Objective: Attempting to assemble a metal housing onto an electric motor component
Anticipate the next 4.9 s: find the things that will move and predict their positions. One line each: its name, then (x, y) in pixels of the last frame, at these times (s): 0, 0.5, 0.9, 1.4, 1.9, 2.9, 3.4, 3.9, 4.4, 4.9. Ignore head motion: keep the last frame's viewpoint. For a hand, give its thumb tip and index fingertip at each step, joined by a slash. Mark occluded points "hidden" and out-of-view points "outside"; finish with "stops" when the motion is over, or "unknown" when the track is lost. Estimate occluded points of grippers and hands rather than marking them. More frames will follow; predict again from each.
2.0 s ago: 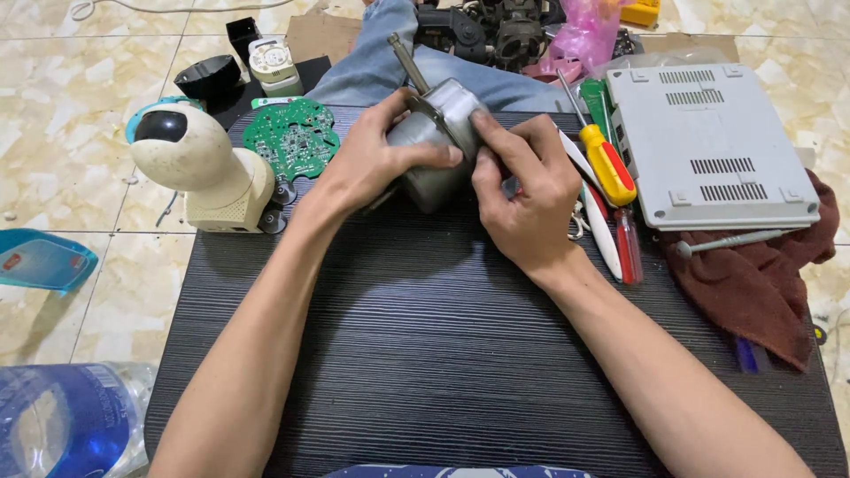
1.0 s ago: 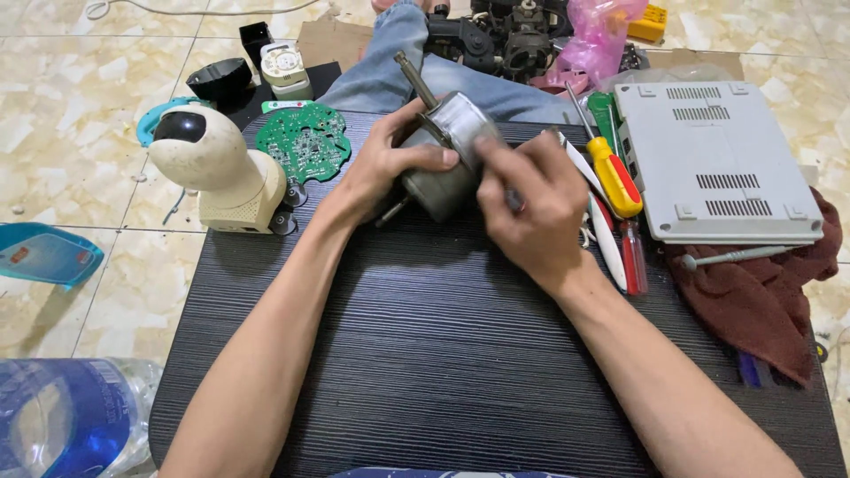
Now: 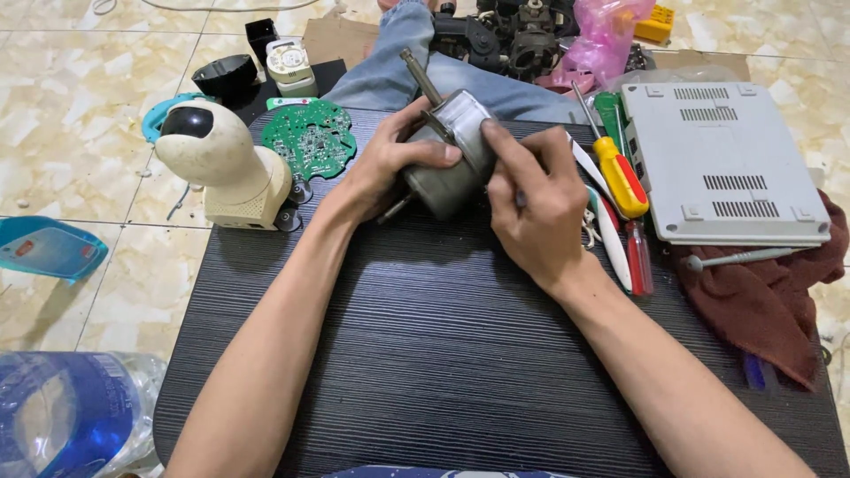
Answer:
right hand: (501, 155)/(482, 123) (492, 158)/(479, 126) (507, 145)/(488, 118) (505, 148)/(483, 120) (488, 168)/(463, 141) (511, 141)/(493, 111) (504, 138)/(493, 108) (501, 148)/(477, 130) (500, 155)/(480, 133) (485, 164)/(464, 142)

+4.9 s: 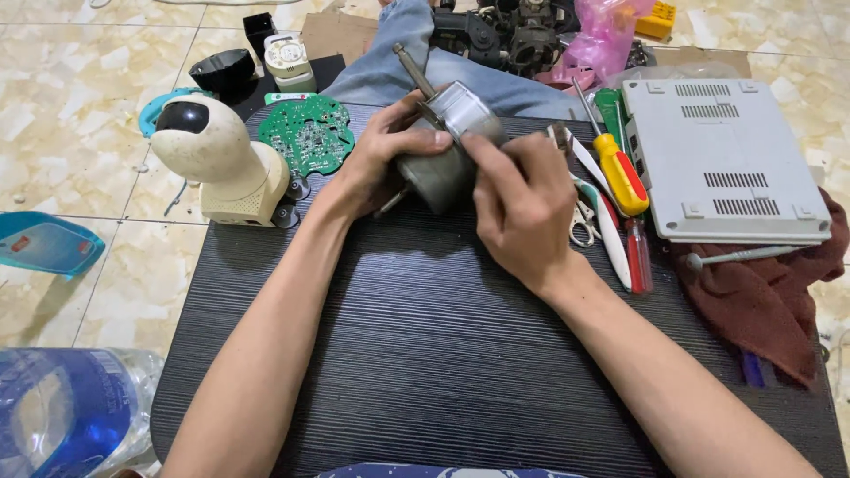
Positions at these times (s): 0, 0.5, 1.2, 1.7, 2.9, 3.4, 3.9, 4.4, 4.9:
right hand: (484, 160)/(463, 138) (501, 148)/(473, 127) (511, 151)/(495, 117) (495, 156)/(482, 124) (486, 166)/(469, 134) (490, 164)/(470, 136) (505, 156)/(485, 120) (510, 144)/(491, 114) (490, 158)/(475, 130)

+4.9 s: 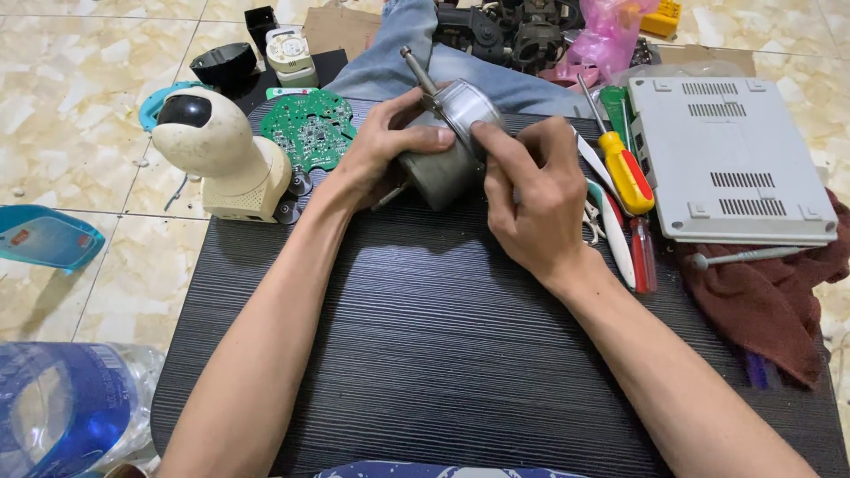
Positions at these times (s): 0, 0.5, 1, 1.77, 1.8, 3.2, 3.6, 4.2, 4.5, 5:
left hand: (442, 142)/(459, 98) (442, 141)/(460, 92) (453, 146)/(461, 97) (442, 141)/(462, 93) (442, 141)/(462, 94) (452, 148)/(460, 103) (461, 141)/(466, 113) (440, 121)/(454, 93) (444, 120)/(454, 110) (432, 96)/(442, 120)
right hand: (494, 154)/(479, 125) (493, 151)/(475, 125) (494, 153)/(465, 134) (511, 150)/(498, 118) (519, 146)/(508, 112) (502, 160)/(472, 138) (517, 148)/(493, 117) (505, 172)/(484, 142) (499, 173)/(481, 141) (508, 148)/(495, 110)

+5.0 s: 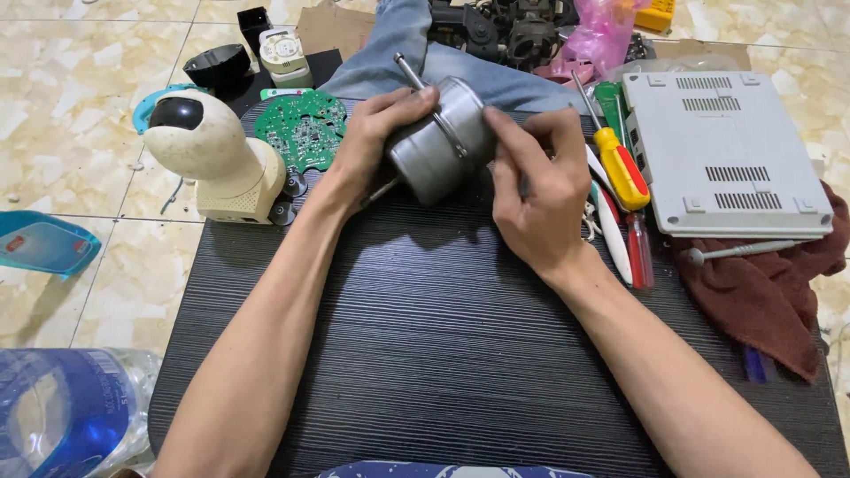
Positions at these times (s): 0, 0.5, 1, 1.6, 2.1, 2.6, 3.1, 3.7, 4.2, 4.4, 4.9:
left hand: (426, 97)/(437, 120) (448, 104)/(444, 123) (440, 99)/(436, 125) (446, 96)/(437, 126) (419, 94)/(441, 113) (422, 98)/(445, 116) (439, 97)/(446, 116) (422, 96)/(443, 116) (420, 96)/(445, 105) (418, 95)/(443, 115) (435, 96)/(445, 112)
right hand: (503, 147)/(489, 109) (487, 153)/(461, 128) (483, 157)/(455, 134) (494, 145)/(467, 121) (482, 159)/(458, 127) (497, 152)/(472, 118) (496, 142)/(476, 118) (489, 155)/(467, 127) (503, 144)/(489, 113) (502, 146)/(487, 112) (492, 159)/(472, 132)

